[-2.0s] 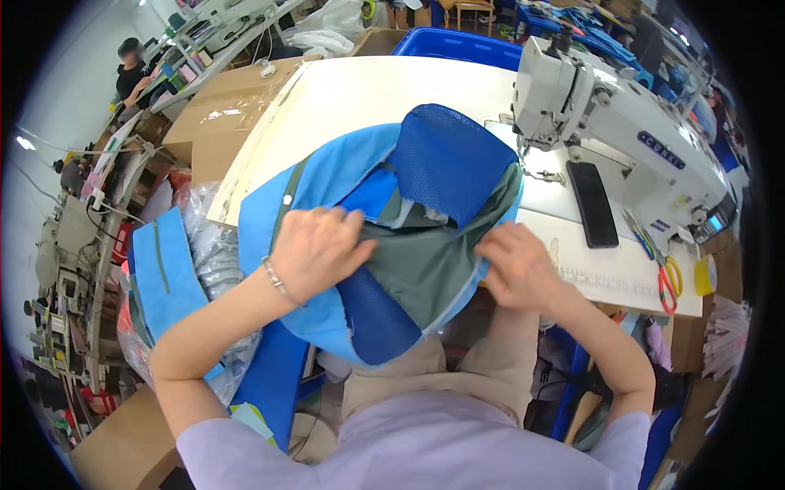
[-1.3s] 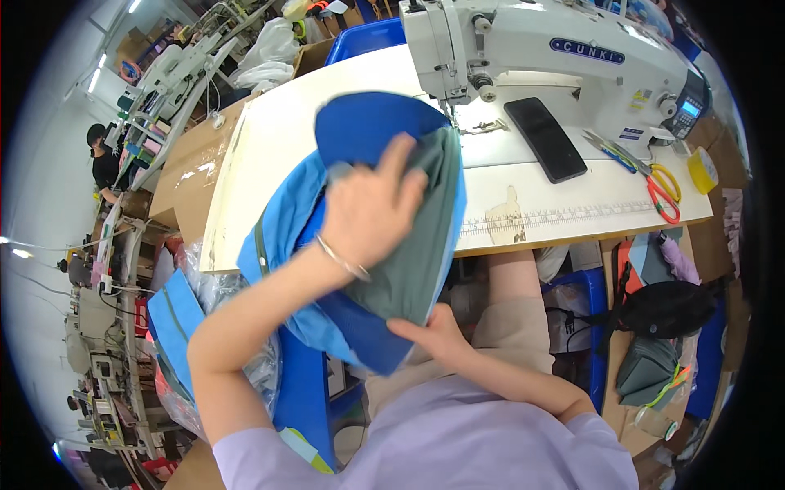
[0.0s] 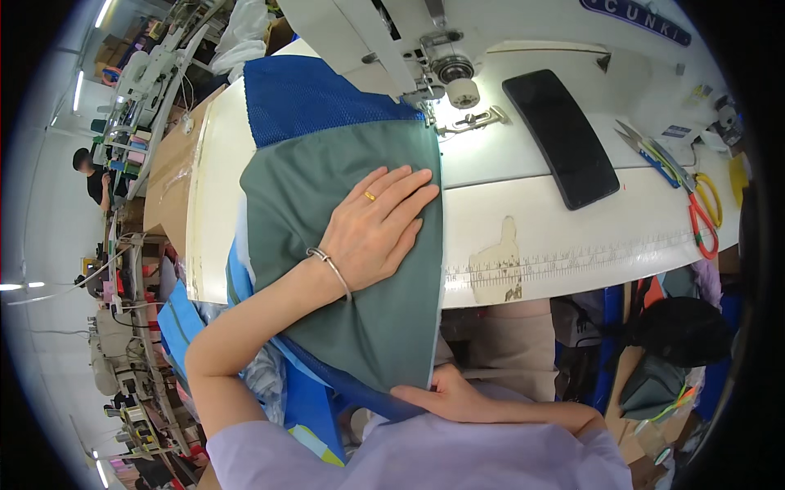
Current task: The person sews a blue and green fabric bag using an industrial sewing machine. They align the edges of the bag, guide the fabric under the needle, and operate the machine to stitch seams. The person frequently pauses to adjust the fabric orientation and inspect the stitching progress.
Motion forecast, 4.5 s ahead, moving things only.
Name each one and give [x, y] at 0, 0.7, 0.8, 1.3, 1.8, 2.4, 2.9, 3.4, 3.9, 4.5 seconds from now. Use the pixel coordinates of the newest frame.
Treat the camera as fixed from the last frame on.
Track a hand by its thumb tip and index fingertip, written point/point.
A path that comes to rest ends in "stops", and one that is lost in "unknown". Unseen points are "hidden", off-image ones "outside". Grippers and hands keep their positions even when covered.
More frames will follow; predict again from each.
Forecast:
blue and green fabric bag: [341, 233] [351, 227] [352, 222] [340, 210] [336, 214] [339, 224] [334, 207] [332, 210] [301, 228] [324, 240]
left hand: [408, 222]/[433, 188] [419, 227]/[445, 185] [418, 217]/[442, 176] [428, 255]/[440, 189] [432, 276]/[448, 203] [427, 294]/[448, 246] [430, 220]/[443, 184] [422, 185]/[434, 154] [383, 422]/[401, 412] [238, 228]/[247, 215]
right hand: [392, 393]/[401, 405] [419, 393]/[418, 390] [420, 381]/[420, 378] [410, 356]/[412, 344] [398, 367]/[397, 359] [402, 375]/[391, 353] [408, 343]/[405, 332] [426, 367]/[427, 360] [346, 298]/[370, 283] [408, 391]/[393, 385]

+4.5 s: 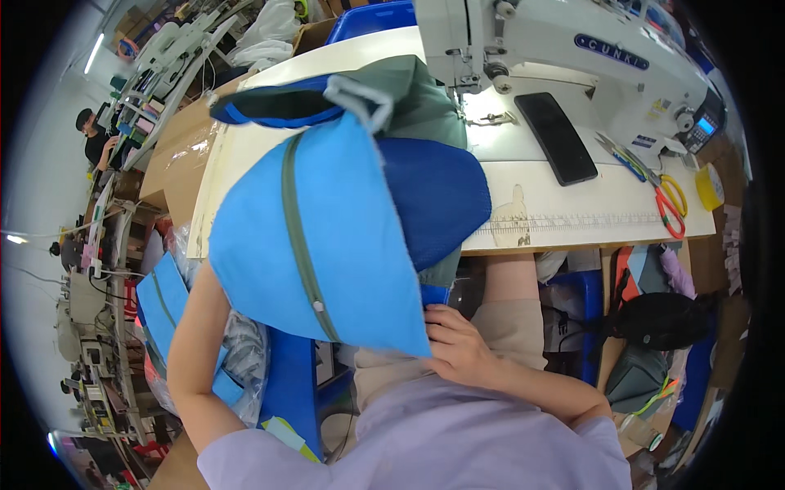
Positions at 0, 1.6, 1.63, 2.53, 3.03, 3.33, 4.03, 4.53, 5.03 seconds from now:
blue and green fabric bag: [356, 202] [384, 184] [384, 184] [384, 185] [384, 174] [390, 179] [386, 178] [390, 182] [394, 179]
left hand: [265, 188]/[273, 180] [433, 182]/[451, 170] [433, 185]/[453, 171] [443, 193]/[461, 168] [439, 165]/[457, 143] [439, 184]/[475, 173] [408, 189]/[433, 181] [428, 214]/[456, 184] [404, 245]/[455, 185]
right hand: [421, 354]/[410, 343] [428, 389]/[419, 373] [431, 393]/[420, 378] [435, 376]/[431, 362] [431, 350]/[429, 321] [407, 381]/[401, 355] [453, 236]/[452, 210] [472, 255]/[469, 234] [473, 276]/[468, 255]

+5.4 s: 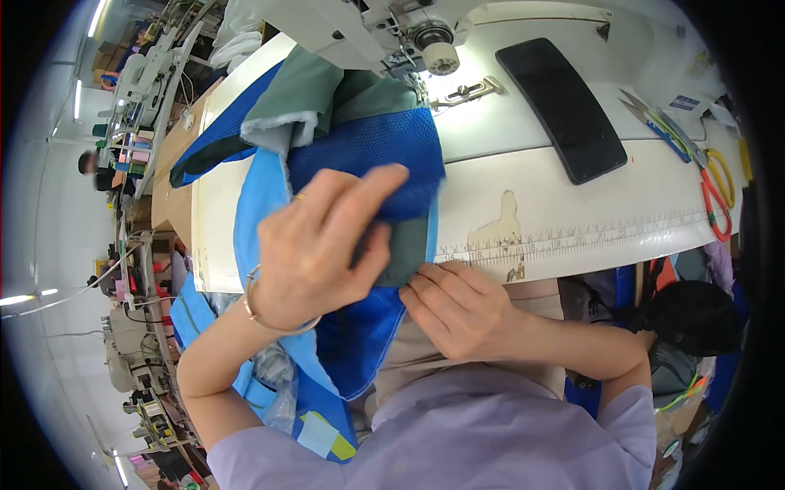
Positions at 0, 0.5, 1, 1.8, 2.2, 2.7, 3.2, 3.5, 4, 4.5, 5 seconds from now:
blue and green fabric bag: [329, 214] [331, 212] [329, 205] [325, 195] [325, 185] [320, 177] [330, 177] [332, 181] [332, 160] [323, 139] [321, 131]
left hand: [352, 227]/[394, 176] [343, 258]/[377, 205] [387, 282]/[400, 243] [430, 220]/[428, 139] [430, 202]/[425, 120] [357, 220]/[369, 166] [404, 283]/[427, 236] [417, 286]/[439, 238] [421, 250]/[439, 196] [418, 198]/[435, 150] [398, 178]/[412, 151]
right hand: [422, 309]/[415, 288] [428, 311]/[421, 293] [439, 309]/[435, 292] [450, 319]/[443, 300] [449, 301]/[443, 282] [448, 298]/[436, 269] [457, 313]/[450, 291] [466, 317]/[460, 293] [474, 278]/[461, 245] [465, 227]/[450, 200] [458, 244]/[449, 226]

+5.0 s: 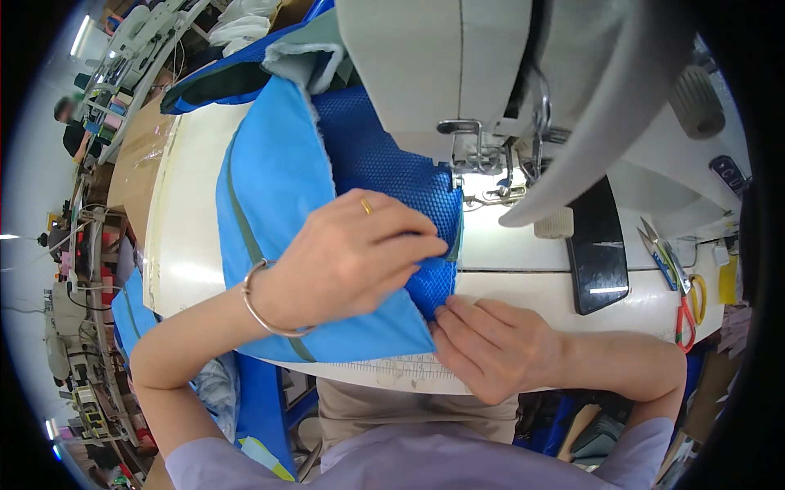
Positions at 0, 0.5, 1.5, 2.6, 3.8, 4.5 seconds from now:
blue and green fabric bag: [325, 184] [326, 172] [326, 172] [328, 175] [320, 160] [324, 158]
left hand: [404, 266]/[430, 243] [410, 242]/[445, 221] [414, 214]/[437, 197] [400, 234]/[439, 217] [431, 178]/[449, 172] [439, 196]/[440, 188]
right hand: [450, 342]/[446, 326] [453, 321]/[445, 299] [449, 324]/[434, 301] [449, 328]/[441, 311] [571, 165]/[573, 148] [557, 192]/[567, 188]

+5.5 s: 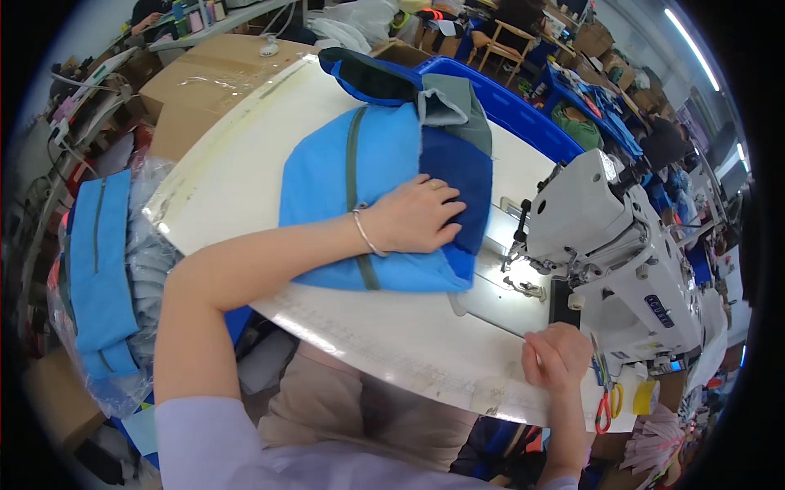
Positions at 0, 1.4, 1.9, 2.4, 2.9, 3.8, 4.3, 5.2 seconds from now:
blue and green fabric bag: [392, 178] [146, 302] [87, 333] [340, 328] [359, 309] [401, 318] [396, 317] [382, 318]
right hand: [528, 339]/[529, 339] [395, 406]/[472, 365] [398, 390]/[425, 365] [348, 410]/[319, 407] [371, 420]/[358, 431] [407, 422]/[392, 422] [386, 426]/[375, 432] [413, 421]/[415, 404]

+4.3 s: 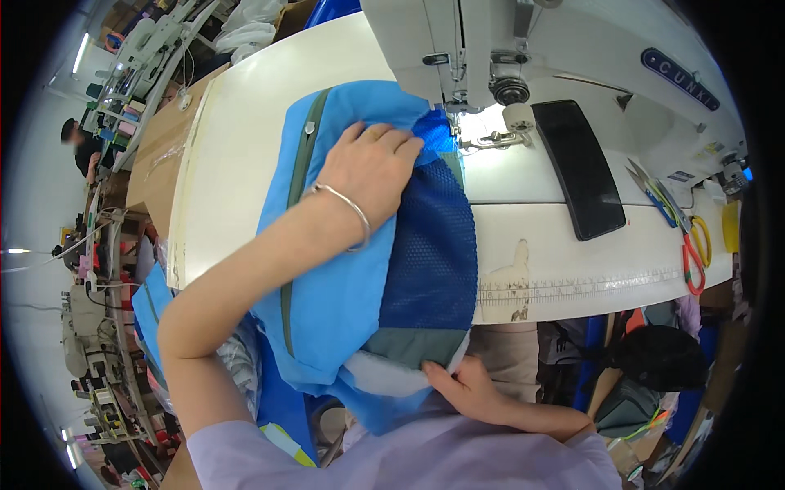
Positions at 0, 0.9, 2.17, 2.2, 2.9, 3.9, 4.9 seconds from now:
blue and green fabric bag: [368, 251] [354, 260] [336, 289] [332, 283] [347, 255] [364, 246] [353, 225]
left hand: [390, 165]/[419, 141] [342, 157]/[376, 130] [399, 149]/[417, 119] [395, 150]/[414, 121] [403, 152]/[421, 128] [441, 157]/[442, 130] [406, 196]/[425, 170]
right hand: [422, 366]/[421, 374] [456, 349]/[456, 329] [390, 444]/[364, 449] [395, 435]/[369, 440] [358, 450]/[372, 448] [423, 325]/[412, 308] [475, 221]/[458, 193]

